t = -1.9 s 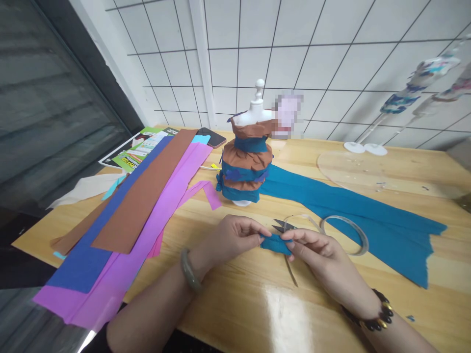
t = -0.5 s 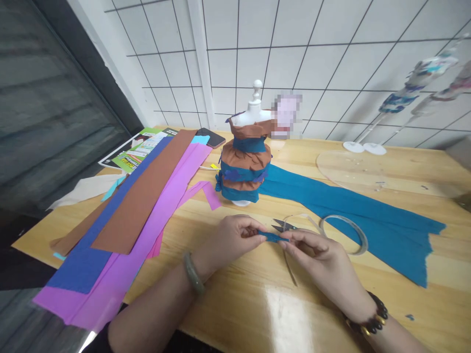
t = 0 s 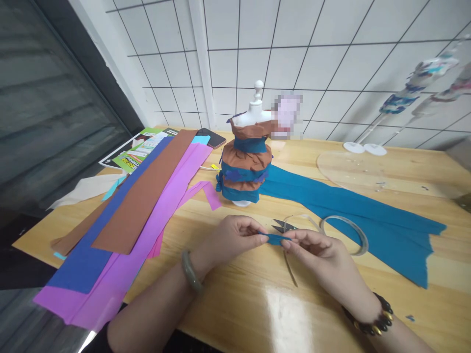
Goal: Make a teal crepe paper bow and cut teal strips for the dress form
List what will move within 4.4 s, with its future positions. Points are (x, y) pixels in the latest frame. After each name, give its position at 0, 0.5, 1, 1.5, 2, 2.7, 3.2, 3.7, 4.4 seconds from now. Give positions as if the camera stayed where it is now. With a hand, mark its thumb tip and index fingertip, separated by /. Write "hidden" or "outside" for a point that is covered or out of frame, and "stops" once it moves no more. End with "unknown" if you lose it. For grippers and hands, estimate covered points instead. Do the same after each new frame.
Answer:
left hand: (270, 239)/(268, 238) (267, 240)/(269, 236) (268, 237)/(270, 235) (267, 240)/(271, 238) (271, 241)/(270, 241) (268, 244)/(269, 243) (269, 247)/(272, 237) (270, 241)/(273, 225) (276, 250)/(279, 230)

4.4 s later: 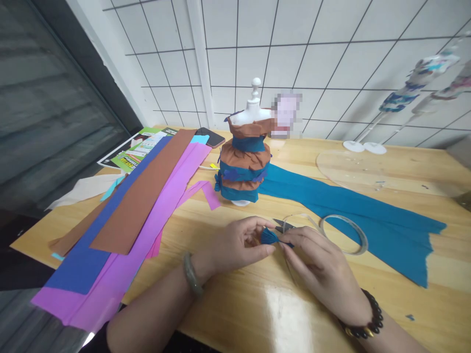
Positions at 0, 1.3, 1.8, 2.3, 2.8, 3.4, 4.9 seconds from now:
small teal crepe paper piece (bow): (271, 237) (266, 233) (261, 227) (263, 226) (265, 219) (266, 223) (271, 224)
thin white tape roll with loose tail: (343, 235) (343, 235) (343, 235) (322, 228) (300, 221) stops
left hand: (275, 250)/(278, 230) (260, 238)/(265, 238) (254, 231)/(257, 232) (257, 231)/(259, 232) (266, 225)/(259, 225) (269, 232)/(261, 230) (269, 232)/(265, 235)
right hand: (286, 249)/(278, 243) (298, 239)/(291, 225) (309, 227)/(306, 217) unknown

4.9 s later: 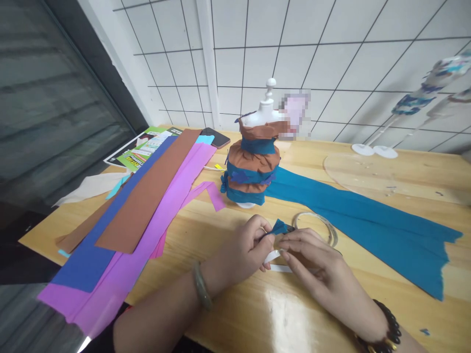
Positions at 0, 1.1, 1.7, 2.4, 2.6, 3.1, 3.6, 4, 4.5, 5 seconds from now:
left hand: (276, 236)/(272, 239) (280, 236)/(273, 237) (279, 234)/(273, 235) (276, 233)/(272, 235) (274, 235)/(271, 236) (271, 238)/(277, 233) (276, 246)/(288, 241) (279, 245)/(282, 251) (275, 242)/(274, 252) (278, 248)/(278, 255)
right hand: (288, 257)/(278, 252) (289, 249)/(282, 253) (296, 244)/(284, 227) (290, 248)/(278, 242) (289, 250)/(277, 241) (287, 252)/(274, 245) (288, 250)/(274, 246) (287, 254)/(271, 248) (288, 255)/(273, 255) (284, 257)/(276, 259)

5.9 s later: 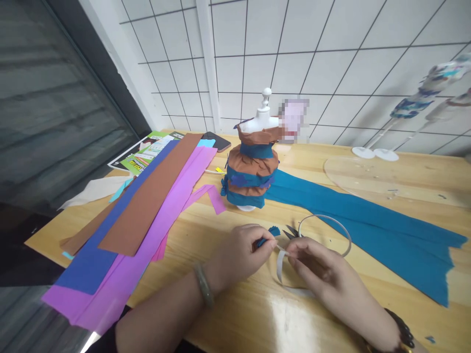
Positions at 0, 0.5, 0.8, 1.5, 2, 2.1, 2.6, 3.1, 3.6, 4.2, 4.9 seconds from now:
small teal crepe paper piece (bow): (272, 232) (272, 235) (273, 234) (278, 234) (275, 228) (273, 227) (279, 232) (283, 235) (285, 236) stops
left hand: (274, 243)/(274, 252) (274, 243)/(275, 254) (273, 242)/(273, 252) (278, 246)/(280, 254) (276, 241)/(283, 250) (274, 240)/(282, 244) (273, 244)/(274, 231) (275, 245)/(277, 243) (279, 244)/(279, 243) (279, 239)/(283, 250) (281, 238)/(281, 250)
right hand: (291, 257)/(285, 254) (294, 273)/(290, 282) (298, 269)/(304, 288) (291, 253)/(285, 268) (293, 250)/(292, 266) (295, 249)/(293, 264) (288, 254)/(280, 262) (287, 253)/(278, 258) (285, 250)/(282, 261) stops

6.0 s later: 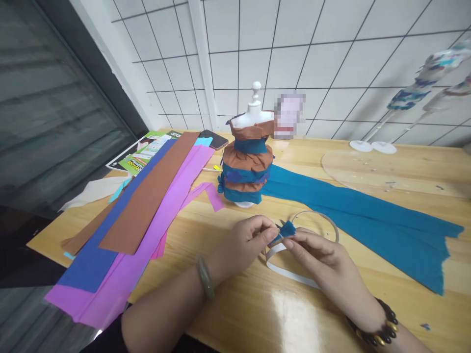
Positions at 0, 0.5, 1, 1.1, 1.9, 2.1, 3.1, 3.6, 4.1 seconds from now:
small teal crepe paper piece (bow): (285, 231) (279, 237) (278, 241) (278, 241) (281, 252) (282, 251) (282, 251) (283, 247) (287, 238)
thin white tape roll with loose tail: (314, 229) (311, 230) (310, 230) (309, 230) (299, 231) (298, 232) (303, 233) (304, 232) (311, 231)
left hand: (278, 229)/(278, 239) (281, 230)/(277, 244) (280, 236)/(277, 250) (280, 236)/(277, 250) (282, 243)/(276, 259) (283, 246)/(274, 258) (283, 244)/(273, 246) (279, 235)/(275, 238) (280, 246)/(286, 243)
right hand: (287, 245)/(278, 242) (286, 246)/(279, 242) (283, 248)/(274, 243) (284, 248)/(273, 246) (283, 255)/(273, 253) (284, 254)/(277, 255) (284, 254)/(273, 253) (284, 253)/(276, 255) (287, 246)/(284, 254)

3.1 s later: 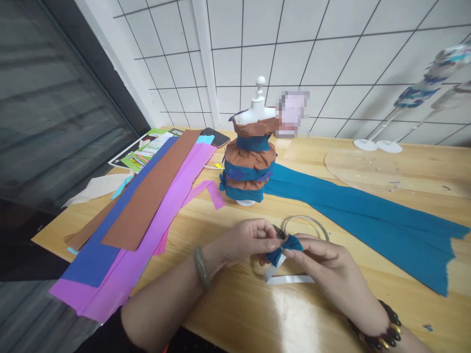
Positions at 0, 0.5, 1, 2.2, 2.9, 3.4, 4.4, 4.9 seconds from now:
small teal crepe paper piece (bow): (284, 249) (285, 246) (289, 236) (292, 237) (290, 235) (288, 234) (287, 234) (284, 235)
thin white tape roll with loose tail: (305, 231) (306, 231) (313, 230) stops
left hand: (285, 242)/(274, 244) (281, 233)/(276, 236) (282, 244)/(288, 242) (282, 246)/(287, 240) (280, 239)/(285, 243) (282, 238)/(285, 248) (284, 243)/(287, 240) (280, 242)/(283, 244)
right hand: (286, 252)/(274, 252) (286, 251)/(277, 253) (289, 244)/(286, 253) (288, 244)/(286, 246) (286, 243)/(282, 236) (287, 246)/(282, 237) (289, 242)/(283, 235) (285, 244)/(278, 239)

